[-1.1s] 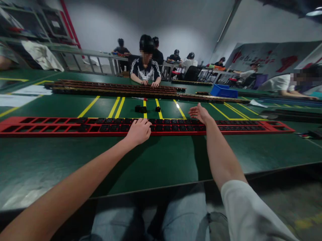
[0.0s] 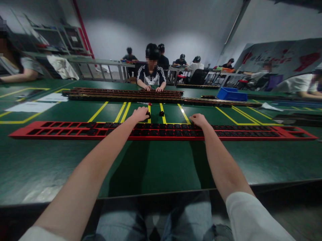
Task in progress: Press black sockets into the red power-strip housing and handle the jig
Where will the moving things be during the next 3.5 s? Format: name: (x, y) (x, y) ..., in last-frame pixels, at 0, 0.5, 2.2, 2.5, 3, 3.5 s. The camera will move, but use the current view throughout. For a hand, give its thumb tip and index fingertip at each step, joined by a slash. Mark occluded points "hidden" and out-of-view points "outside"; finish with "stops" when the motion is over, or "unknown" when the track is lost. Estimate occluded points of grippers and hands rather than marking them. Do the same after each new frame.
black socket: (134, 116) (129, 117) (89, 117) (95, 120) (98, 123) (98, 123)
black socket: (148, 115) (132, 119) (122, 118) stops
left hand: (148, 117)/(148, 114) (131, 119)/(131, 118) (94, 118)/(89, 112) (97, 121)/(97, 118) (99, 122)/(102, 121) (101, 120)/(104, 120)

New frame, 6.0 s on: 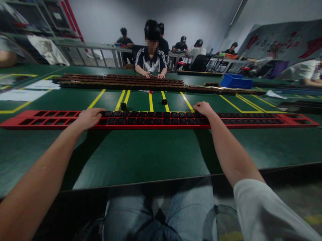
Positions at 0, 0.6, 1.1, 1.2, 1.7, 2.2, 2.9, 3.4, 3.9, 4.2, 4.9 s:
black socket: (123, 106) (123, 106) (123, 106) (123, 106) (123, 107) (122, 109) (121, 109) (121, 110) (119, 109) (120, 108) (112, 106)
left hand: (100, 113)/(104, 111) (113, 112)/(115, 108) (124, 115)/(126, 110) (123, 114)/(125, 109) (122, 113)/(124, 109) (123, 113)/(122, 109) (123, 114)/(124, 111) (124, 115)/(124, 112) (116, 111)/(118, 105) (120, 114)/(123, 110) (115, 109)/(115, 104)

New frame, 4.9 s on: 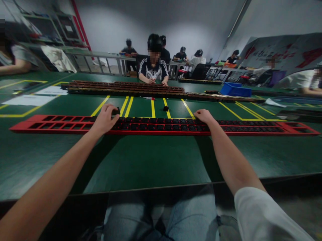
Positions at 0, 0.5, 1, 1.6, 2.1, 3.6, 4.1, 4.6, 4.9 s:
black socket: (116, 112) (99, 113) (101, 114) (107, 121) hidden hidden hidden hidden hidden
left hand: (118, 114)/(118, 110) (102, 116)/(104, 108) (107, 117)/(102, 112) (112, 122)/(110, 122) (114, 124)/(112, 125) (105, 113)/(105, 113) unknown

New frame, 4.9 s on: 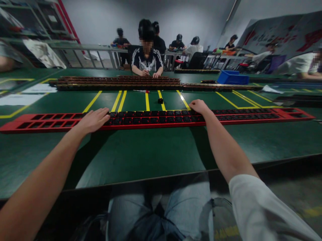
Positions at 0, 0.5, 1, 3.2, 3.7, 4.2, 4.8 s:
long red slotted jig: (159, 114) (159, 114) (159, 114) (154, 109) (157, 106) (154, 108) (157, 111)
left hand: (109, 117)/(109, 111) (110, 119)/(109, 112) (111, 119)/(110, 113) (114, 116)/(107, 101) (141, 111)/(138, 100) (137, 111)/(134, 105) (132, 128)/(124, 120)
right hand: (190, 107)/(190, 108) (189, 107)/(189, 109) (188, 107)/(188, 109) (164, 113)/(167, 107) unknown

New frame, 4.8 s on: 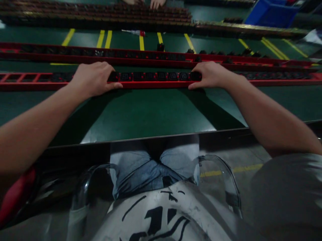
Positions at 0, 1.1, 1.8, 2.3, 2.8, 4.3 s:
long red slotted jig: (156, 58) (154, 59) (155, 63) (154, 75) (157, 75) (156, 37)
red power-strip housing with sockets: (158, 79) (161, 104) stops
right hand: (187, 87)/(191, 74) (191, 65)/(193, 59) (174, 72)/(175, 60) (179, 84)/(178, 69) (181, 83)/(180, 69) (184, 48)/(187, 37)

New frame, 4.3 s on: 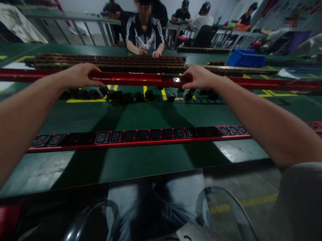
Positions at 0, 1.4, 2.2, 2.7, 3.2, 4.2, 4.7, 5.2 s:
long red slotted jig: (156, 80) (147, 78) (145, 84) (149, 108) (151, 111) (154, 109) stops
bunch of black sockets: (86, 94) (86, 94) (86, 94) (86, 94) (86, 94) (86, 94) (92, 90) (118, 83)
bunch of black sockets: (228, 91) (228, 91) (228, 91) (228, 91) (228, 91) (228, 91) (227, 91) (218, 87)
left hand: (105, 84)/(100, 74) (95, 78)/(90, 67) (91, 83)/(87, 71) (92, 107)/(91, 104) (94, 111)/(94, 106) (69, 77)/(70, 83) (81, 81)/(82, 82) (106, 80)/(107, 82)
right hand: (179, 89)/(181, 80) (177, 91)/(171, 82) (181, 94)/(170, 79) (180, 111)/(173, 106) (177, 110)/(171, 108) (239, 83)/(248, 84) (235, 84)/(244, 83) (217, 84)/(219, 81)

